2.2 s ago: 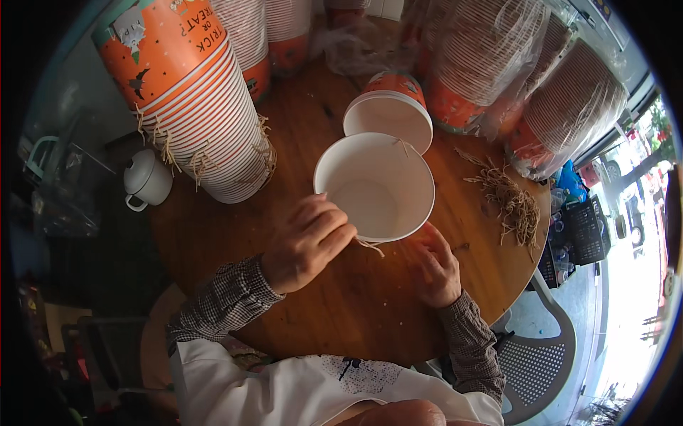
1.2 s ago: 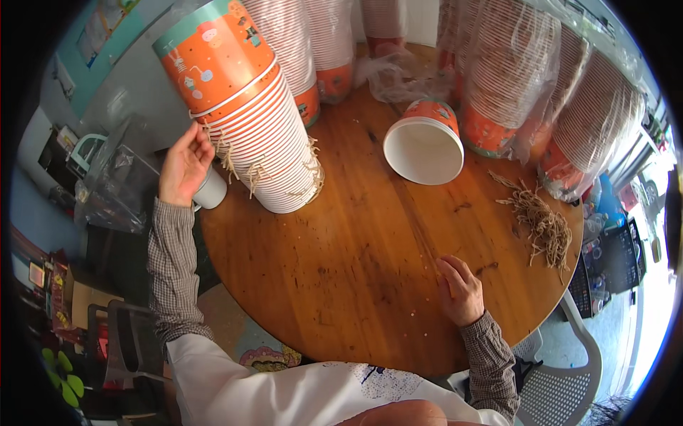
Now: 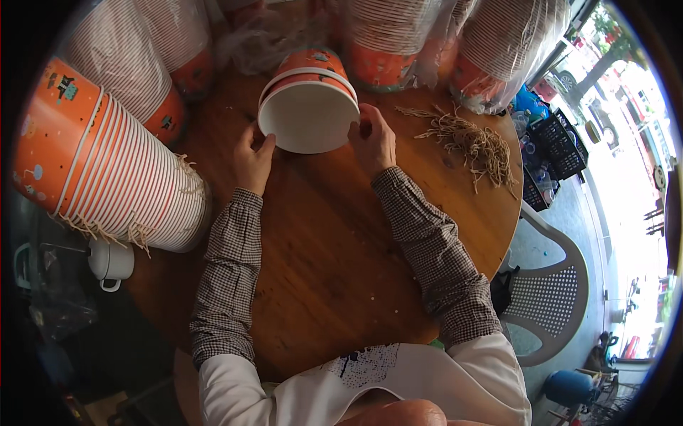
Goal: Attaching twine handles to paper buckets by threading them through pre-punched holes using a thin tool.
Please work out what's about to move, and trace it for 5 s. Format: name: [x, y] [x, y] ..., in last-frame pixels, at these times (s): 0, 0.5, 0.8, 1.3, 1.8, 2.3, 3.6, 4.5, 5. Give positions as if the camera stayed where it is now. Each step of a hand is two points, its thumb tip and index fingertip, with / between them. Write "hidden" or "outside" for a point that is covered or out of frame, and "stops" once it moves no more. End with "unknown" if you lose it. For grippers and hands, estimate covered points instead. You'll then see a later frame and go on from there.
orange paper bucket: [308, 111] [336, 142] [313, 174] [252, 194] [252, 194] [252, 194] [252, 194] [252, 194] [273, 186]
piece of twine: hidden hidden hidden [452, 188] [441, 199] [427, 195] [443, 206] [425, 209] [442, 200]
left hand: [274, 134]/[264, 121] [297, 176]/[284, 142] [258, 200]/[270, 173] [375, 257]/[381, 242] [408, 227]/[409, 234] [361, 206]/[368, 234] [360, 235]/[357, 232] [346, 240]/[352, 232] [346, 226]/[329, 201]
right hand: [353, 123]/[362, 107] [382, 171]/[382, 145] [475, 179]/[478, 180] [430, 216]/[434, 213] [409, 245]/[412, 229] [387, 224]/[386, 218] [368, 250]/[364, 228] [364, 238]/[364, 236] [377, 203]/[374, 199]

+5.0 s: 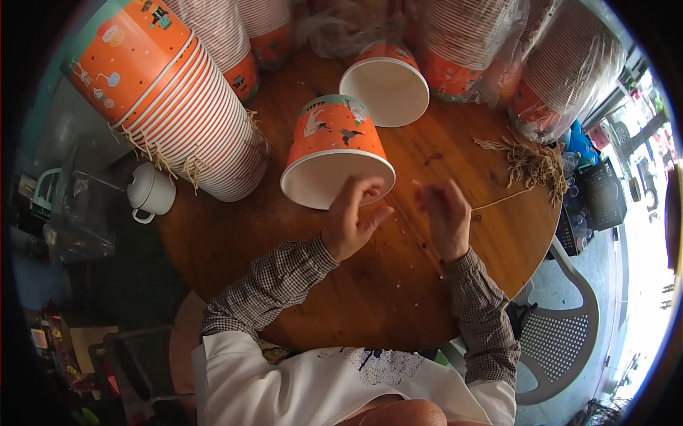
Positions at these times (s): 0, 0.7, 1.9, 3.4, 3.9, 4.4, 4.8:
orange paper bucket: [337, 151] [389, 153] [388, 155] [355, 140] [365, 141] [361, 141] [359, 142]
piece of twine: [482, 207] [449, 179] [446, 180] [439, 203] [409, 214] [409, 213] [401, 199]
left hand: [391, 209]/[381, 182] [381, 207]/[384, 197] [374, 207]/[383, 196] [371, 190]/[375, 185] [380, 193]/[378, 193] [382, 195]/[381, 191] [375, 188]/[378, 192]
right hand: [423, 195]/[421, 191] [398, 205]/[399, 203] [390, 215]/[395, 206] [396, 220]/[391, 204] [407, 203]/[412, 191] [412, 200]/[417, 196] [409, 207]/[413, 201]

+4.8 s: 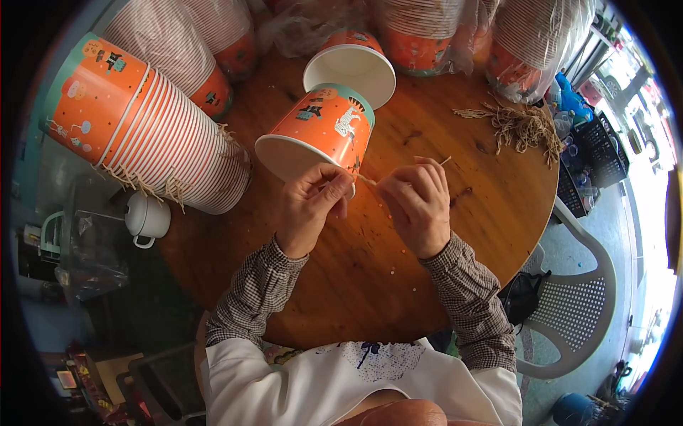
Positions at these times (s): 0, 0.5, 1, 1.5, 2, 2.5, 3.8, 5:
orange paper bucket: [316, 134] [323, 138] [321, 136] [317, 136] [318, 136] [326, 138] [323, 138] [361, 134]
piece of twine: [376, 184] [400, 200] [395, 197] [394, 198] [391, 200] [393, 203] [382, 204] [361, 227]
left hand: [347, 177]/[352, 180] [368, 197]/[374, 191] [358, 187]/[360, 185] [359, 191]/[362, 181] [360, 196]/[362, 193] [352, 184]/[361, 184] [365, 195]/[363, 191] [363, 193]/[367, 186]
right hand: [386, 190]/[387, 184] [375, 194]/[378, 183] [371, 197]/[376, 190] [374, 199]/[377, 190] [374, 196]/[376, 186] [371, 202]/[371, 187] [398, 174]/[399, 176] [367, 266]/[354, 259]

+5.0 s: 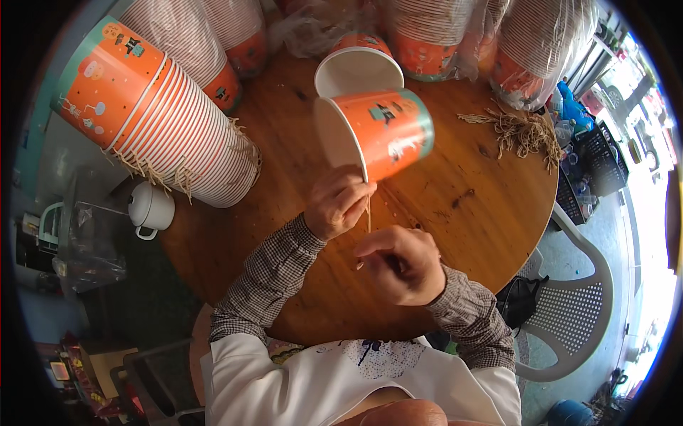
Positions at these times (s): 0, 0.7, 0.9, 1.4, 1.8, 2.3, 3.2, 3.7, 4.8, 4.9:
orange paper bucket: [371, 133] [368, 134] [382, 167] [339, 168] [339, 168] [339, 168] [339, 168] [339, 168] [351, 149] [354, 150]
piece of twine: [369, 222] [435, 191] [440, 155] [419, 156] [402, 172] [373, 174] [373, 179] [389, 169] [377, 135] [378, 136]
left hand: [370, 191]/[375, 183] [332, 169]/[344, 167] [320, 159]/[321, 164] [330, 159]/[336, 142] [405, 193]/[398, 183] [368, 171]/[361, 170] [367, 171]/[360, 169] [384, 196]/[375, 178] [362, 188]/[368, 171] [364, 187]/[371, 170]
right hand: [375, 259]/[364, 251] [524, 212]/[518, 206] [562, 171]/[565, 145] [471, 140]/[463, 136] [441, 145]/[431, 139] [385, 174]/[373, 170] [386, 181]/[384, 183] [440, 148]/[438, 144] [366, 243]/[370, 242] [365, 244]/[371, 242]

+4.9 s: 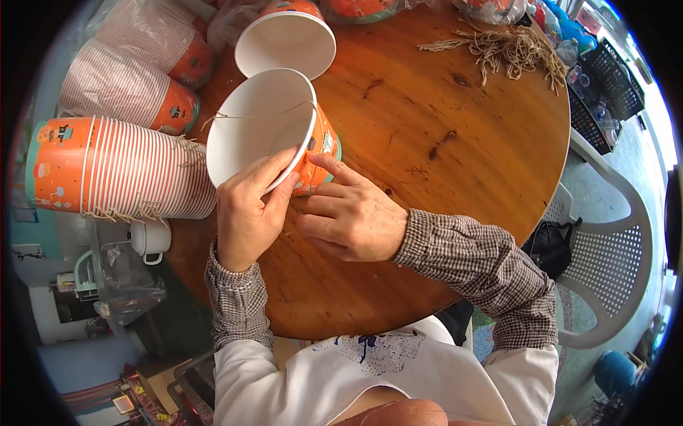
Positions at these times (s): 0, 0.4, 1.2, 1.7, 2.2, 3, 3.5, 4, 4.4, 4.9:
orange paper bucket: [273, 131] [273, 133] [272, 135] [271, 129] [267, 126] [268, 148] [266, 147] [267, 137] [271, 147] [293, 144]
piece of twine: [297, 105] [297, 107] [299, 109] [313, 111] [306, 106] [314, 107] [299, 105] [299, 102] [308, 99] [313, 111]
left hand: [293, 170]/[294, 149] [293, 171]/[296, 150] [293, 172]/[298, 144] [296, 169]/[293, 159] [295, 167]/[295, 152] [301, 190]/[292, 182] [298, 182]/[287, 180] [290, 157]/[301, 136] [307, 168]/[311, 161] [311, 169]/[315, 159]
right hand: [316, 231]/[320, 229] [317, 232]/[321, 229] [318, 226]/[318, 222] [330, 203]/[324, 195] [332, 160]/[334, 160] [322, 176]/[324, 167] [324, 171]/[327, 163] [324, 165]/[326, 157] [353, 139]/[353, 127] [327, 185]/[331, 169]

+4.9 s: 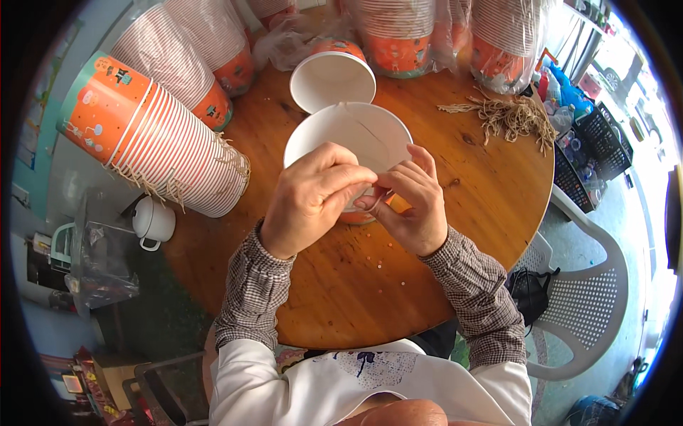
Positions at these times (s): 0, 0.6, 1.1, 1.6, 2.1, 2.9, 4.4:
orange paper bucket: [349, 160] [351, 159] [334, 164] [336, 166] [311, 163] [304, 181] [313, 183]
piece of twine: [371, 138] [357, 159] [357, 146] [337, 154] [334, 166] [308, 166] [321, 165]
left hand: [361, 181]/[369, 173] [380, 200]/[378, 192] [340, 166]/[343, 167] [353, 187]/[358, 185] [335, 172]/[343, 171] [319, 184]/[322, 185] [319, 182]/[322, 174]
right hand: [365, 198]/[373, 186] [377, 192]/[379, 181] [387, 186]/[384, 177] [374, 173]/[370, 162] [364, 182]/[364, 162] [369, 200]/[365, 193] [338, 185]/[335, 176]

